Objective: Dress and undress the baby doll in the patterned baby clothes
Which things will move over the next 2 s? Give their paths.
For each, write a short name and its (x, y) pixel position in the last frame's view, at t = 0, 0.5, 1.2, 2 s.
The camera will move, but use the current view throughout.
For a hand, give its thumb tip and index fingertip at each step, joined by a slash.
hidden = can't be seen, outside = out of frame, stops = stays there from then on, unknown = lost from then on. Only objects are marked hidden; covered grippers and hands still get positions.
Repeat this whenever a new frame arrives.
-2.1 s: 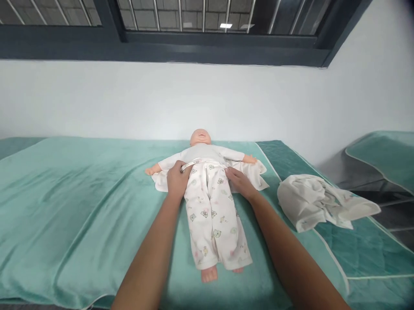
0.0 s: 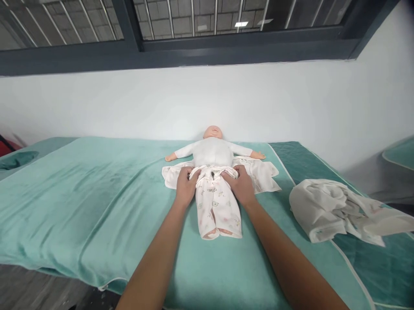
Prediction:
white baby pants with pastel print: (217, 201) (216, 204) (222, 209) (223, 232)
left hand: (198, 171)/(195, 175) (197, 170)/(192, 176) (230, 241)/(212, 200) (211, 244)/(205, 205)
right hand: (223, 173)/(231, 173) (226, 187)/(234, 197) (227, 186)/(230, 192) (229, 242)/(228, 226)

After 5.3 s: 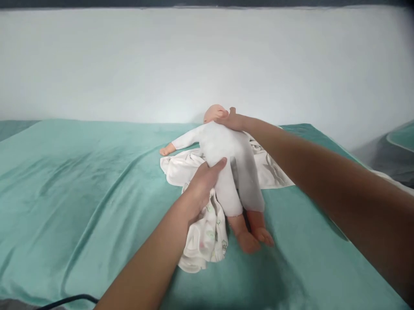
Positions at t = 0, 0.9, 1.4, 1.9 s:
baby doll: (228, 155) (153, 153) (124, 159) (120, 154)
left hand: (229, 159)/(226, 158) (126, 158)/(141, 165) (103, 163)/(115, 172) (161, 205)/(157, 199)
right hand: (213, 122)/(224, 113) (151, 115)/(167, 104) (131, 127)/(146, 119) (215, 135)/(224, 147)

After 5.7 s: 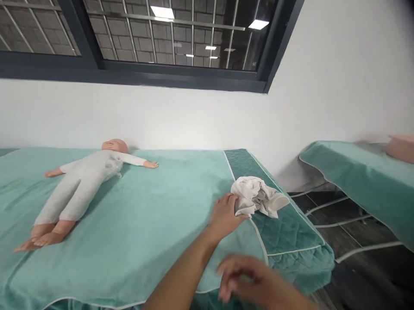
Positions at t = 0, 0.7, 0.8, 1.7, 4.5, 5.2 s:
white baby shirt with teal print: (255, 196) (199, 192) (191, 192) (175, 195) (151, 200) (165, 194)
white baby pants with teal print: hidden (232, 200) (230, 199) (200, 183) (266, 221) (259, 215)
left hand: (248, 217)/(240, 201) (170, 198)/(168, 196) (157, 198)/(154, 195) (176, 186)/(177, 183) (151, 164)/(155, 166) (162, 153)/(169, 152)
right hand: (225, 288)/(212, 290) (241, 201)/(239, 185) (236, 198)/(235, 183) (210, 202)/(212, 190) (264, 205)/(260, 199) (186, 174)/(183, 159)

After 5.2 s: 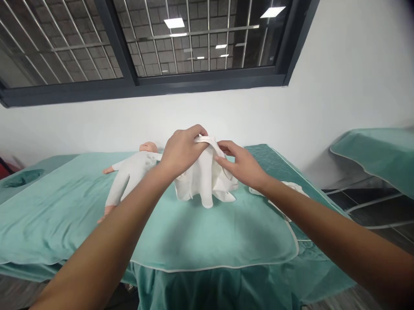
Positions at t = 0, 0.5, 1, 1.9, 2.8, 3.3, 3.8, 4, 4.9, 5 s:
white baby shirt with teal print: (204, 175) (203, 185) (206, 216) (208, 189) (207, 189) (207, 181) (207, 179) (206, 179) (207, 182) (207, 183)
left hand: (203, 142)/(206, 142) (172, 162)/(180, 159) (189, 182)/(186, 189) (174, 165)/(172, 169) (199, 176)/(193, 168) (199, 169)/(193, 160) (200, 167)/(194, 156) (200, 166)/(194, 156) (197, 166)/(193, 161) (196, 167)/(194, 164)
right hand: (220, 159)/(216, 148) (246, 161)/(240, 161) (243, 185)/(238, 186) (244, 163)/(239, 165) (213, 175)/(219, 165) (218, 169)/(218, 161) (215, 168)/(221, 158) (215, 168)/(221, 159) (216, 168)/(221, 163) (215, 168)/(220, 165)

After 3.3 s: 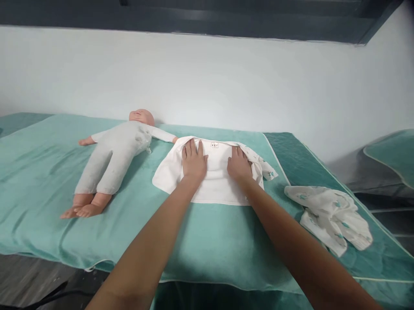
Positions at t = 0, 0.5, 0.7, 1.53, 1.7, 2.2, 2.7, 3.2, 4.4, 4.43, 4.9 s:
left hand: (206, 156)/(200, 142) (209, 153)/(201, 137) (209, 152)/(201, 137) (203, 152)/(199, 143) (203, 152)/(199, 147) (201, 154)/(199, 147) (205, 153)/(205, 154) (211, 157)/(211, 154) (208, 154)/(209, 156) stops
right hand: (232, 159)/(232, 148) (228, 156)/(237, 145) (228, 156)/(237, 145) (228, 157)/(234, 150) (227, 157)/(233, 153) (228, 157)/(233, 152) (229, 157)/(231, 155) (220, 160)/(222, 154) (275, 160)/(272, 155) (280, 158)/(275, 152) (278, 157)/(278, 164)

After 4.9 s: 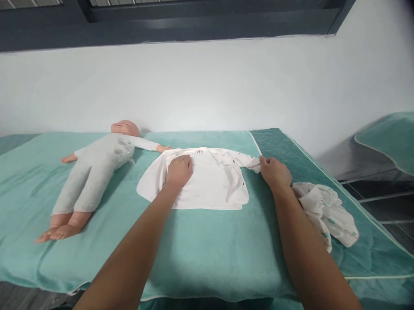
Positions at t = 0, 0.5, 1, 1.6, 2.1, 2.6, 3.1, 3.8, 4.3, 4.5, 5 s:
white baby shirt with teal print: (202, 179) (202, 178) (203, 179) (189, 184) (186, 184) (195, 184) (204, 182) stops
left hand: (190, 161)/(193, 162) (189, 161)/(192, 161) (189, 162)/(192, 161) (145, 189)/(141, 188) (142, 195)/(146, 189) (159, 197)/(162, 189) (136, 180)/(142, 170) (135, 176)/(136, 167) (138, 171)/(142, 161) (158, 173)/(162, 167) (156, 173)/(158, 168)
right hand: (261, 157)/(264, 164) (271, 156)/(276, 145) (238, 161)/(237, 156) (178, 170)/(178, 165) (167, 165)/(171, 162) (174, 172)/(183, 160) (174, 177)/(178, 169) (191, 165)/(193, 161) (193, 167)/(196, 161) (195, 166)/(198, 159) (193, 163)/(196, 165)

